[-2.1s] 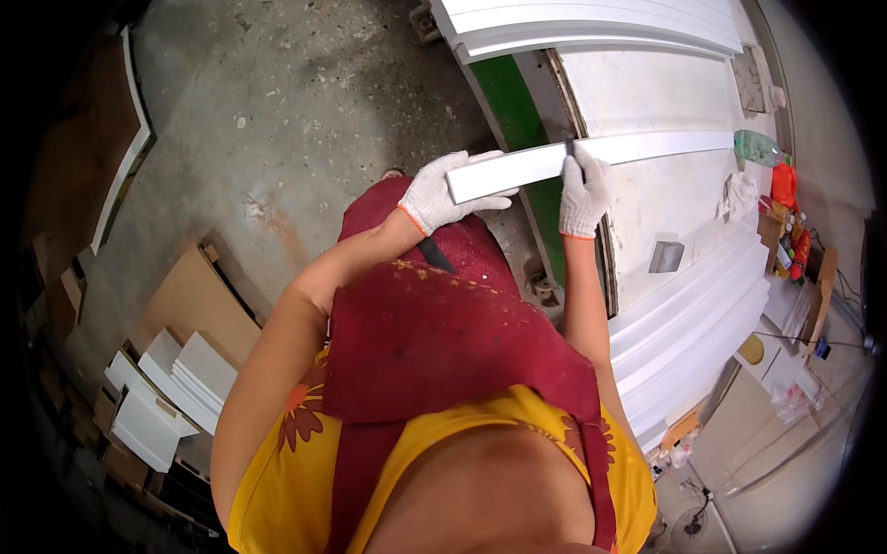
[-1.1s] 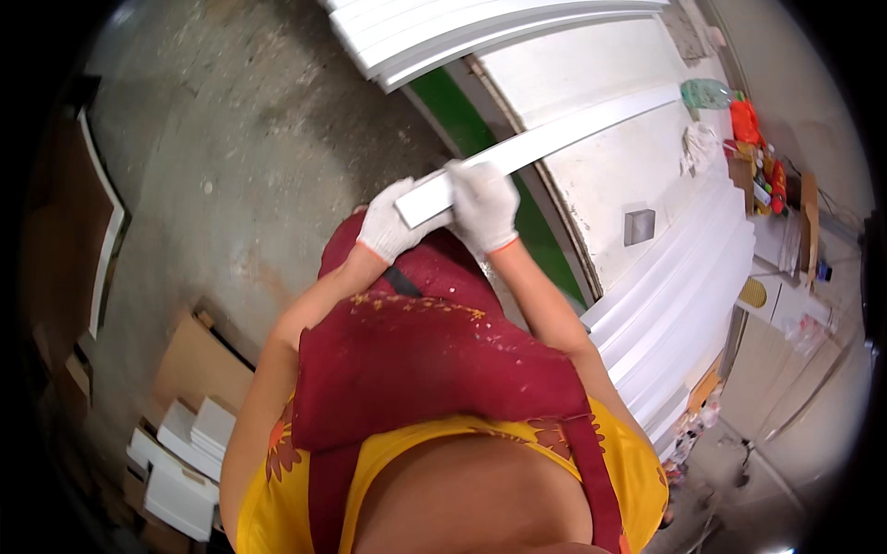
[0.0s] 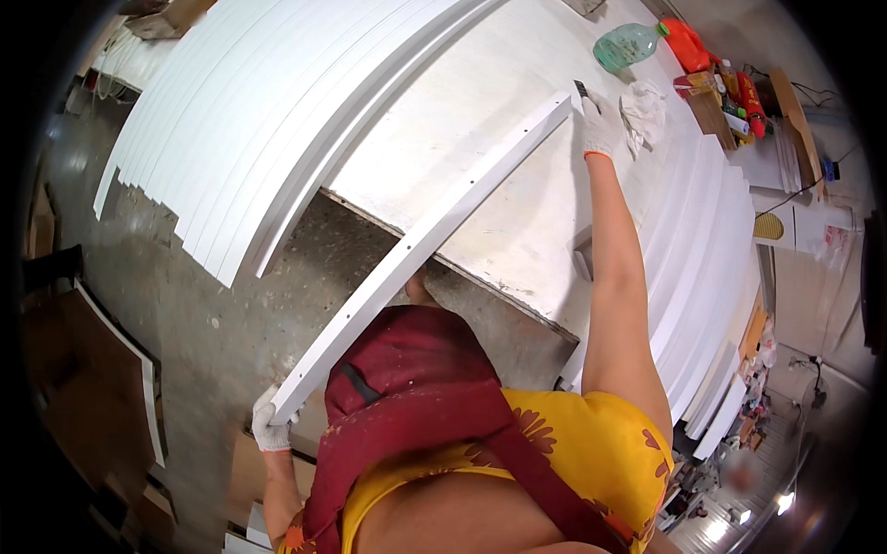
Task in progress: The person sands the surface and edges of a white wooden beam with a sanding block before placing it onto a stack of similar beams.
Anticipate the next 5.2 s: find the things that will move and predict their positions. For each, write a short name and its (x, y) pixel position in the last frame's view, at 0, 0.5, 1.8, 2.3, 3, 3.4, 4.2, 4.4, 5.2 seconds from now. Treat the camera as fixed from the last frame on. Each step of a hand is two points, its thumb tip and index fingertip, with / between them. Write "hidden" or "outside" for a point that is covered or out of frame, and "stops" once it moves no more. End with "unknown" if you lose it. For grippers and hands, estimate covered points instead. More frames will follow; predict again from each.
small dark metal scraper blade: (579, 89) (577, 99) (575, 103) (470, 193) (576, 100) (382, 298) (360, 332) (427, 244) (373, 305)
left hand: (266, 404)/(284, 385) (287, 409)/(293, 388) (283, 410)/(283, 381) (284, 405)/(284, 375) (286, 404)/(285, 373) (294, 402)/(294, 374) (315, 348)/(337, 327) (327, 336)/(353, 336) (343, 322)/(350, 326)
right hand: (586, 101)/(586, 92) (583, 111)/(583, 101) (583, 117)/(582, 104) (501, 193)/(481, 177) (576, 116)/(574, 100) (416, 292)/(390, 282) (388, 328)/(371, 321) (435, 262)/(429, 250) (345, 383)/(328, 385)

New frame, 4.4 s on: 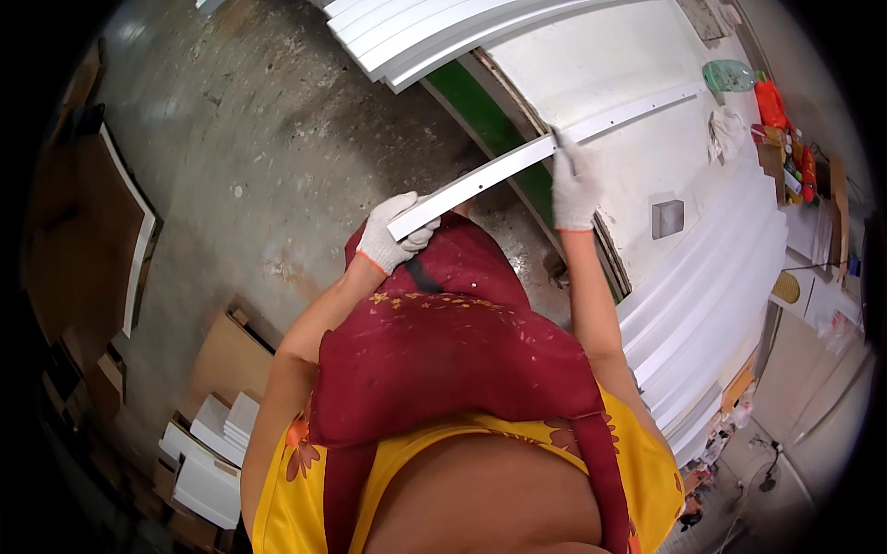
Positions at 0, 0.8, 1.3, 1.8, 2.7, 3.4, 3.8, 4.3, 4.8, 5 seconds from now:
long white wooden beam: (541, 148) (546, 147) (557, 143) (538, 152) (525, 159) (524, 162) (526, 158) (518, 169) (532, 160) (531, 157)
small dark metal scraper blade: (554, 137) (491, 164) (445, 186) (622, 102) (662, 102) (680, 100) (678, 98) (676, 97) (501, 173) (657, 102)
left hand: (408, 193)/(435, 202) (425, 189)/(434, 193) (408, 209)/(422, 190) (352, 241)/(365, 222) (322, 229)/(345, 237) (323, 229)/(346, 236) (327, 228)/(351, 235) (320, 225)/(358, 229) (342, 223)/(377, 220) (345, 220)/(380, 218)
right hand: (555, 155)/(554, 142) (420, 239)/(402, 233) (461, 199)/(457, 189) (627, 118)/(625, 112) (663, 111)/(662, 103) (683, 115)/(682, 104) (607, 132)/(595, 115) (671, 108)/(672, 95) (529, 176)/(517, 164) (648, 120)/(645, 103)

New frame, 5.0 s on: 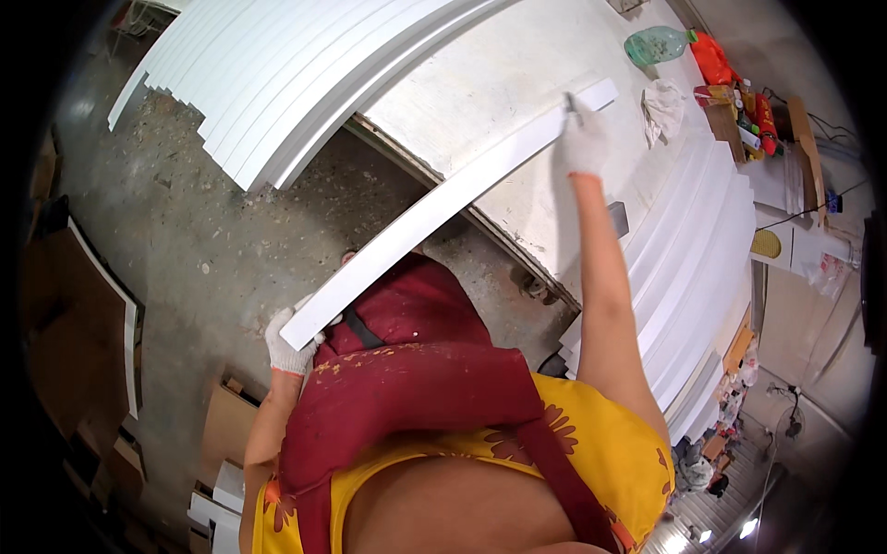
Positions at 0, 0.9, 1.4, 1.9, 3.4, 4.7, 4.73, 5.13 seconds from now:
small dark metal scraper blade: (570, 101) (508, 135) (610, 90) (609, 82) (607, 83) (475, 159) (479, 155) (529, 116)
left hand: (284, 308)/(317, 295) (283, 307)/(314, 294) (277, 315)/(305, 302) (276, 326)/(301, 309) (279, 325)/(303, 309) (281, 321)/(308, 304) (281, 321)/(309, 304) (299, 305)/(327, 286)
right hand: (563, 124)/(557, 105) (517, 153)/(506, 138) (615, 100)/(610, 89) (619, 90)/(608, 80) (613, 94)/(608, 82) (487, 177)/(470, 160) (459, 203)/(440, 185) (536, 130)/(529, 113)

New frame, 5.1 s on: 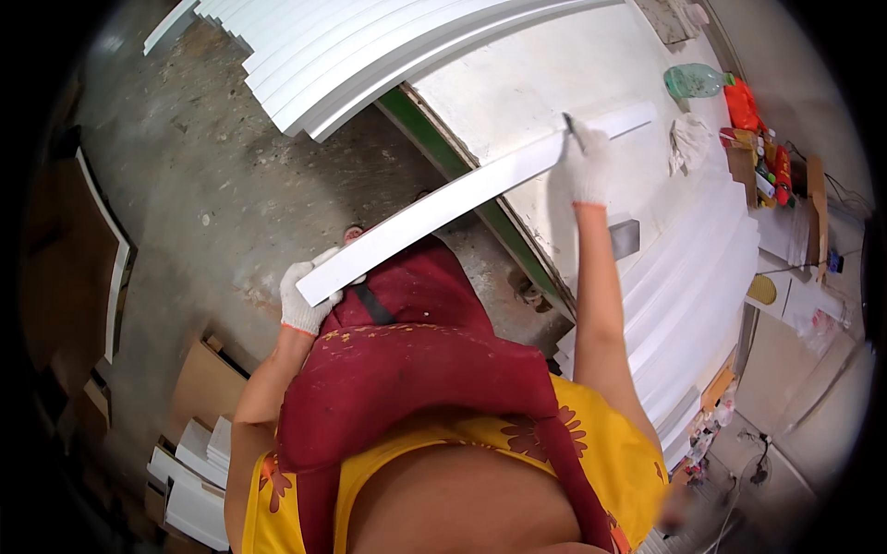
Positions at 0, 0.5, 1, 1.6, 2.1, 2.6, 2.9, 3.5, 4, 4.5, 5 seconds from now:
long white wooden beam: (474, 188) (483, 181) (482, 185) (479, 185) (484, 180) stops
small dark metal scraper blade: (568, 122) (434, 204) (454, 180) (482, 166) (504, 157) (444, 194) (406, 221) (412, 223) (399, 234) (395, 228) (397, 223)
left hand: (304, 265)/(337, 251) (321, 255)/(353, 239) (326, 252)/(360, 237) (355, 230)/(390, 217) (355, 222)/(396, 210) stops
right hand: (572, 137)/(568, 119) (462, 217)/(441, 199) (463, 195)/(454, 177) (486, 180)/(479, 162) (499, 178)/(499, 159) (453, 210)/(445, 188) (421, 238)/(408, 220) (426, 240)/(413, 222) (419, 250)/(404, 232) (412, 245)/(399, 229) (411, 241)/(397, 224)

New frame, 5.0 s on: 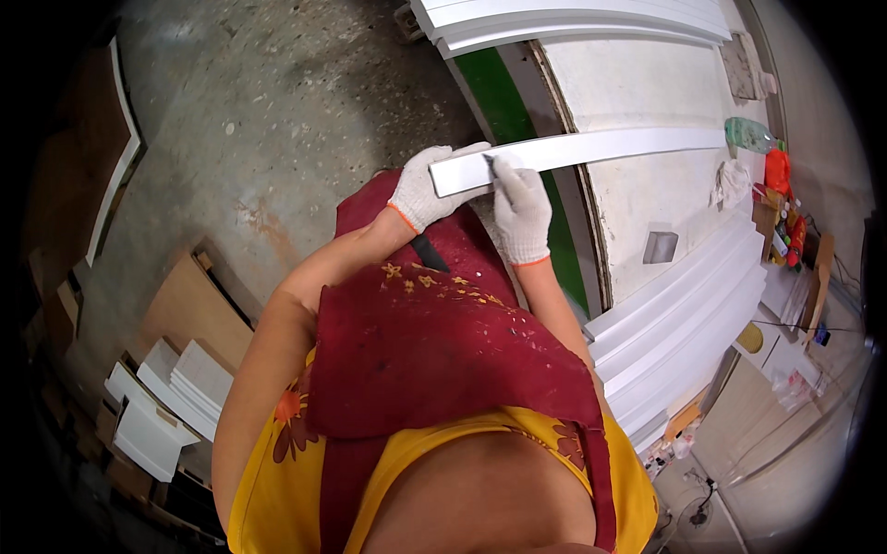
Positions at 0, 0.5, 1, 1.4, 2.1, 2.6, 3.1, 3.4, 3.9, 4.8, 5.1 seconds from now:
small dark metal scraper blade: (489, 163) (464, 170) (507, 152) (497, 144) (595, 133) (581, 141) (457, 184) (630, 144) (520, 170) (534, 143) (412, 190)
left hand: (445, 150)/(482, 148) (444, 152)/(481, 147) (447, 152)/(482, 145) (445, 144)/(487, 144) (441, 145)/(481, 145) (438, 143)/(479, 146) (436, 185)/(470, 149) (424, 151)/(468, 149) (421, 139)/(468, 146) stops
right hand: (497, 186)/(490, 164) (475, 190)/(465, 167) (515, 171)/(509, 147) (509, 162)/(501, 144) (592, 149)/(598, 133) (580, 152)/(581, 140) (477, 197)/(474, 185) (623, 158)/(626, 150) (524, 181)/(523, 170) (534, 165)/(534, 142) (427, 211)/(419, 194)

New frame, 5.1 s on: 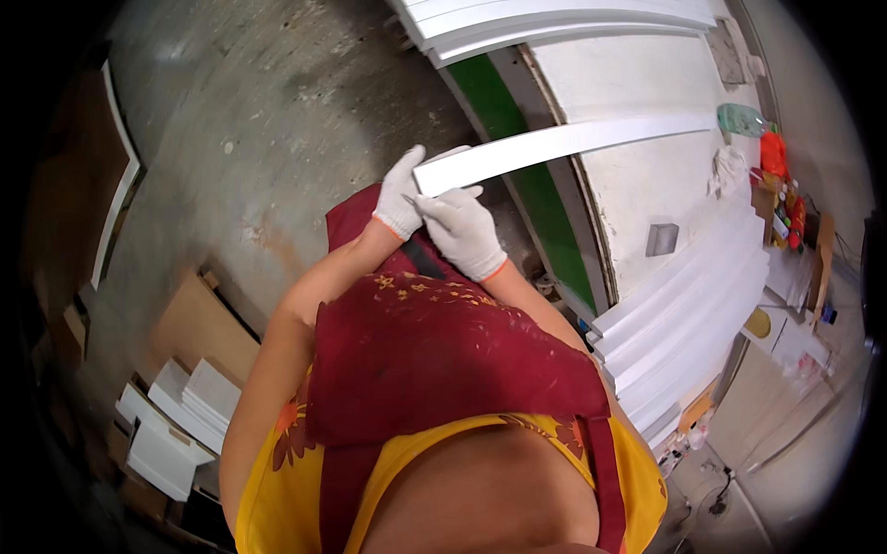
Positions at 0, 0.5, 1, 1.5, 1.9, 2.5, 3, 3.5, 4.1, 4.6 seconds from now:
small dark metal scraper blade: (410, 198) (613, 137) (455, 174) (549, 138) (502, 152) hidden hidden hidden hidden hidden
left hand: (417, 146)/(468, 156) (447, 201)/(460, 161) (452, 199)/(465, 169) (455, 195)/(465, 166) (457, 192)/(468, 165) (442, 199)/(455, 149) (446, 204)/(451, 149) (442, 192)/(451, 155) (415, 210)/(434, 170) (412, 177)/(423, 171)
right hand: (427, 218)/(417, 202) (613, 154)/(619, 139) (469, 200)/(459, 175) (549, 148)/(549, 133) (509, 169)/(505, 150) (424, 186)/(412, 174) (427, 201)/(412, 183) (415, 203)/(400, 191) (483, 165)/(476, 150) (533, 139)/(532, 138)

